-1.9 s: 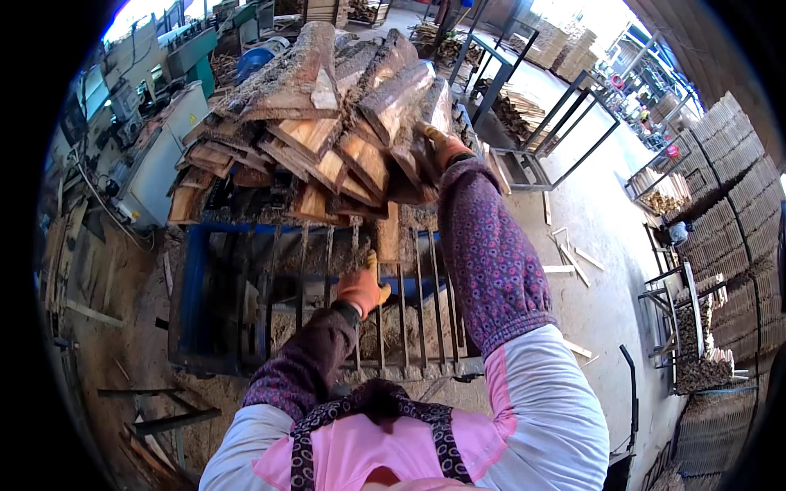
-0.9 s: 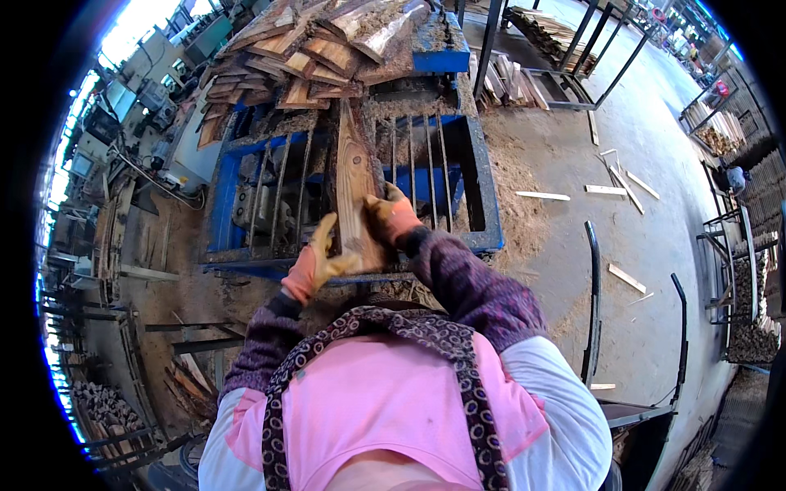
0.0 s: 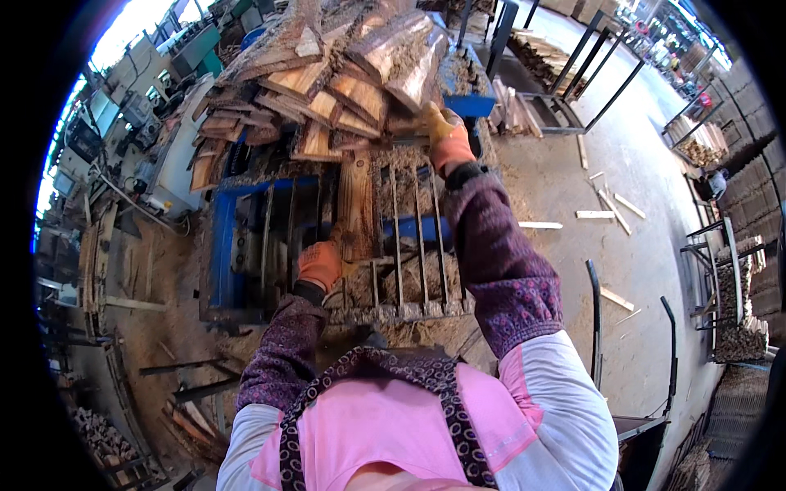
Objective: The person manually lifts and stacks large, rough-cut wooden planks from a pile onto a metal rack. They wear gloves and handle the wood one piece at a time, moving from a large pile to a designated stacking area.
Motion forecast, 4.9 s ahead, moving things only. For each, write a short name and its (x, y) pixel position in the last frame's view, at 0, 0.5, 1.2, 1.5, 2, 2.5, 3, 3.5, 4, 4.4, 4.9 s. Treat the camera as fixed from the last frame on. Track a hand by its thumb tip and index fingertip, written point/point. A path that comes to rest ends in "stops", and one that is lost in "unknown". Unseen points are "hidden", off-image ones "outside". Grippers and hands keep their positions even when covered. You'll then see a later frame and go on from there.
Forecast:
bark-edged wood slab: (388, 44) (420, 49) (461, 251) (416, 236) (402, 221) (406, 168) hidden hidden hidden hidden hidden
narrow pale bark slab: (420, 69) (420, 69) (420, 69) (420, 69) (420, 69) (473, 137) (413, 203) (409, 189) (407, 155) hidden hidden
wide reddish slab: hidden hidden (400, 61) (400, 61) (400, 61) (400, 61) (400, 61) (400, 61) (409, 51) (454, 150) (429, 277)
left hand: (340, 256)/(336, 241) (405, 216)/(402, 196) (452, 292)/(451, 284) (423, 311)/(398, 265) (394, 276)/(385, 258) (417, 231)/(405, 206) (418, 289)/(407, 241) (400, 249)/(394, 225) (405, 199)/(396, 177) (425, 158)/(447, 155) (415, 289)/(406, 269)
right hand: (429, 110)/(438, 115) (421, 108)/(438, 93) (467, 309)/(474, 281) (425, 259)/(430, 240) (460, 183)/(454, 180) (485, 180)/(483, 170) (423, 246)/(423, 232) (425, 180)/(446, 159) (424, 100)/(433, 70) (502, 245)/(495, 208) (452, 320)/(449, 297)

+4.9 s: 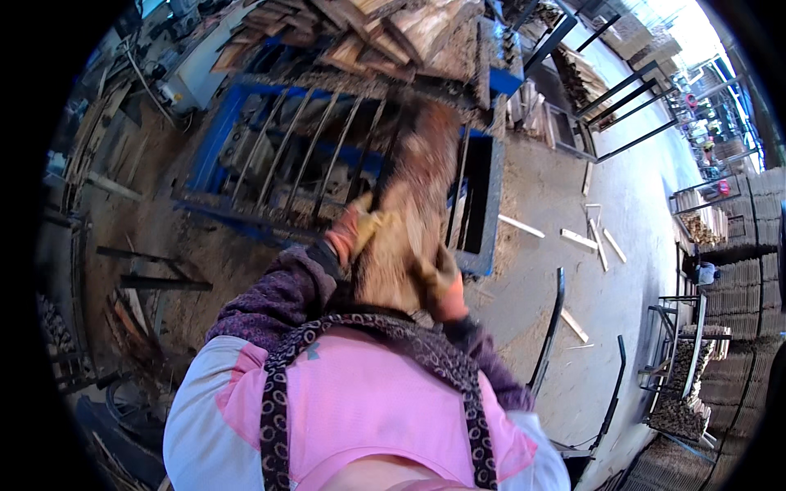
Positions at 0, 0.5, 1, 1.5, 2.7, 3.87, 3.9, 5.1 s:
wide reddish slab: (410, 206) (356, 142) (374, 120) hidden hidden hidden hidden hidden
wide brown slab: (430, 27) (430, 27) (426, 14) (441, 77) (355, 142) hidden hidden hidden
slab with tapered cut face: hidden hidden (409, 36) (409, 36) (409, 36) (407, 181) (406, 176) hidden
left hand: (392, 218)/(389, 198) (332, 212)/(341, 170) (349, 155)/(353, 130) (429, 104)/(436, 109) (322, 193)/(327, 162) (383, 233)/(372, 181) (383, 241)/(377, 186) (426, 79)/(424, 73)
right hand: (419, 255)/(422, 236) (360, 169)/(361, 159) (415, 75)/(437, 37) (449, 180)/(445, 138) (397, 117)/(401, 118) (400, 211)/(394, 205) (401, 204)/(395, 200) (460, 54)/(449, 65)

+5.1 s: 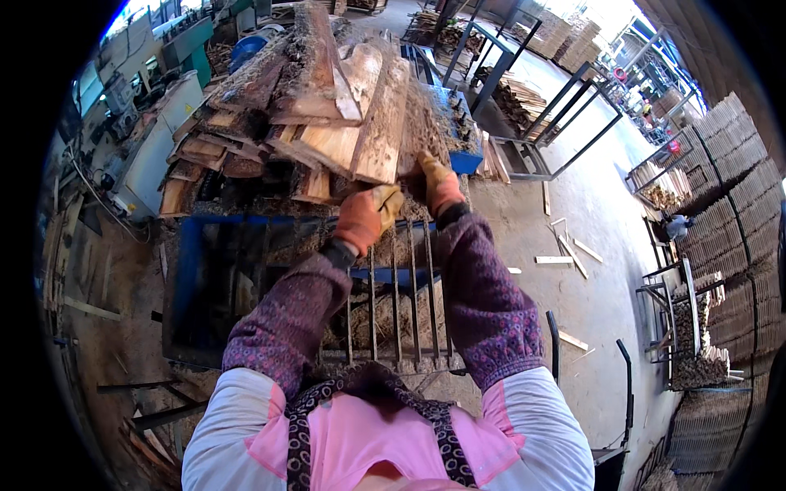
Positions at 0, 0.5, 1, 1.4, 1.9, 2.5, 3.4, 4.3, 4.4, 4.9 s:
dark red bark slab: (420, 129) (481, 154) (458, 332) (348, 287) (337, 254) hidden hidden hidden hidden hidden
long bark slab with pale patch: (314, 74) (314, 74) (314, 74) (314, 74) (314, 74) (348, 98) (380, 290) (373, 223) hidden hidden
pale knotty plank: hidden hidden hidden hidden hidden (394, 92) (394, 92) (409, 116) (416, 158) (389, 298)
left hand: (395, 197)/(391, 187) (444, 190)/(455, 190) (426, 337)/(430, 355) (355, 371)/(334, 325) (326, 324)/(320, 282) (339, 195)/(362, 196) (366, 376)/(370, 330) (382, 258)/(377, 227) (368, 216)/(385, 211) (373, 329)/(374, 319)
right hand: (421, 148)/(411, 162) (515, 194)/(528, 173) (446, 374)/(441, 362) (360, 308)/(355, 301) (358, 242)/(391, 199) (361, 199)/(395, 144) (373, 298)/(372, 289) (437, 160)/(428, 169) (443, 216)/(438, 228) (411, 367)/(405, 353)

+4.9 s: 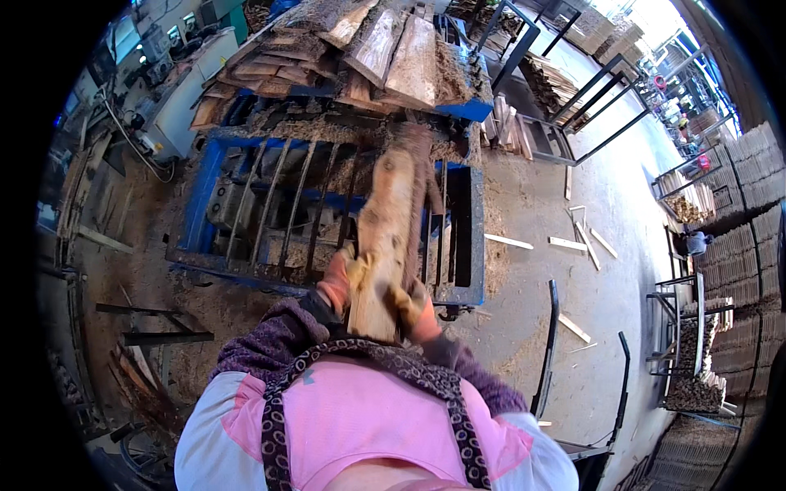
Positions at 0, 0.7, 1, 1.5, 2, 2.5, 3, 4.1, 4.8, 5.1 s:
pale knotty plank: (391, 233) (365, 187) (380, 161) hidden hidden hidden hidden hidden hidden hidden
broad pale plank with bark back: (414, 61) (414, 61) (426, 60) (432, 209) (365, 209) (368, 176) (387, 132) hidden hidden hidden
whitish slab with bark sides: (376, 47) (376, 47) (376, 47) (376, 47) (376, 47) (376, 47) (415, 42) (368, 200) (382, 155) (376, 128)
sawdust-covered slab with orange stripe: (451, 74) (451, 74) (451, 74) (451, 74) (451, 74) (451, 74) (451, 74) (451, 74) (441, 57) (445, 53)
thin bark strip: (431, 184) (407, 155) (431, 225) stops
left hand: (367, 250)/(370, 242) (344, 248)/(358, 214) (374, 196)/(375, 167) (398, 231)/(409, 230) (360, 281)/(354, 233) (350, 239)/(361, 200) (365, 184)/(363, 162) (348, 278)/(343, 240) (364, 211)/(357, 185) (370, 181)/(378, 177)
right hand: (396, 287)/(394, 276) (413, 151)/(406, 155) (444, 99)/(434, 115) (442, 275)/(416, 267) (381, 234)/(375, 231) (403, 144)/(418, 138) (391, 93)/(416, 74) (372, 233)/(371, 229) (454, 98)/(445, 106) (473, 111)/(478, 103)

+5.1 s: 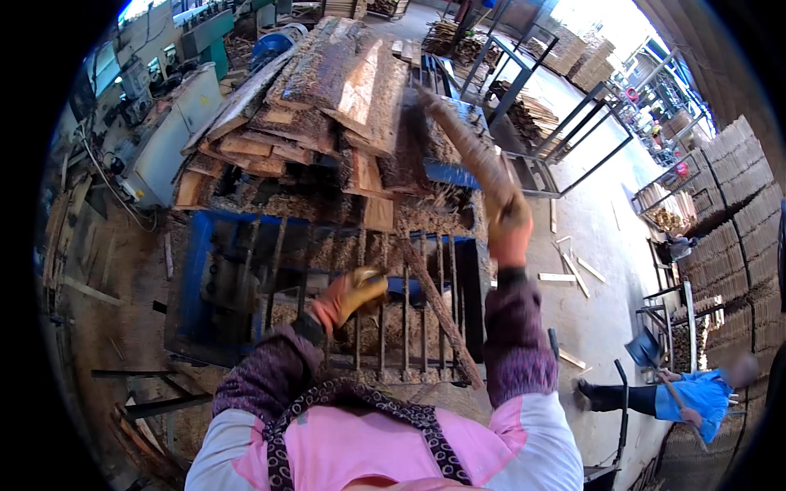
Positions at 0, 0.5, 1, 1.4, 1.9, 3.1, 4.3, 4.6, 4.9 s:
sawdust-covered slab with orange stripe: (469, 147) (462, 350) (389, 320) (373, 271) (368, 233) hidden hidden hidden hidden
rough brown bark slab: (408, 150) (408, 150) (408, 150) (408, 150) (422, 123) (380, 287) hidden hidden hidden
long slab with yellow stripe: (386, 104) (386, 104) (386, 104) (386, 104) (386, 104) (386, 104) (405, 209) (415, 307) (364, 294)
left hand: (379, 279)/(384, 267) (413, 354)/(422, 350) (364, 368)/(364, 325) (350, 319)/(359, 288) (387, 237)/(390, 221) (362, 363)/(367, 323) (403, 266)/(413, 260) (381, 333)/(398, 347) (358, 368)/(345, 326)
right hand: (486, 197)/(490, 186) (438, 382)/(448, 357) (386, 309)/(385, 299) (418, 220)/(413, 215) (453, 137)/(471, 140) (381, 335)/(378, 329) (394, 324)/(410, 278) (414, 387)/(435, 346) (376, 338)/(383, 312)

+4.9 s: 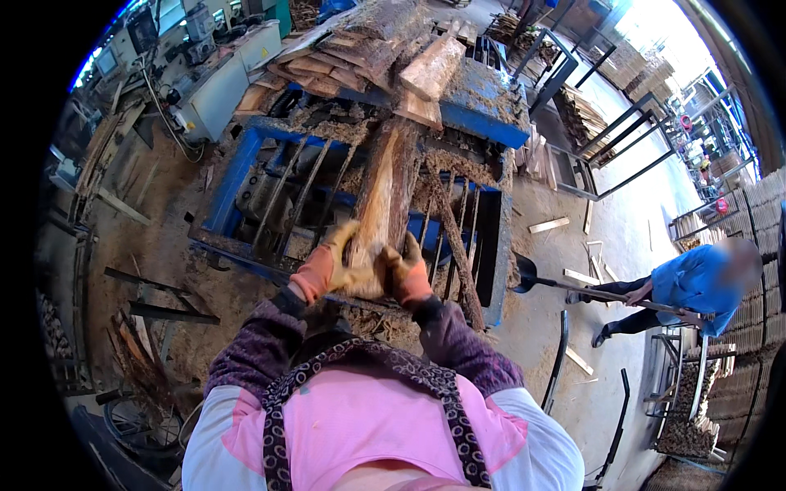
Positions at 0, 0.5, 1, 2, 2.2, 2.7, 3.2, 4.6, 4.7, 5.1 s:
long slab with yellow stripe: (384, 203) (371, 182) (385, 137) hidden hidden hidden hidden hidden hidden hidden
pale tapered slab: (432, 64) (432, 64) (461, 84) (376, 185) (375, 177) (390, 127) hidden hidden hidden hidden
thick reddish plank: (420, 108) (420, 108) (420, 108) (420, 108) (420, 108) (453, 96) (434, 147) (373, 128) (373, 128) hidden
left hand: (363, 273)/(361, 232) (341, 251)/(358, 216) (374, 216)/(375, 185) (354, 254)/(359, 212) (356, 237)/(361, 200) (402, 181)/(406, 177) (426, 204)/(432, 185) (294, 202)/(289, 184) (239, 194)/(228, 179) (215, 209)/(212, 210)
right hand: (388, 249)/(400, 231) (403, 145)/(433, 128) (477, 115)/(481, 116) (393, 213)/(395, 210) (438, 132)/(421, 139) (498, 167)/(486, 175) (450, 215)/(435, 211) (403, 238)/(422, 220) (378, 249)/(395, 230) (279, 311)/(279, 299)

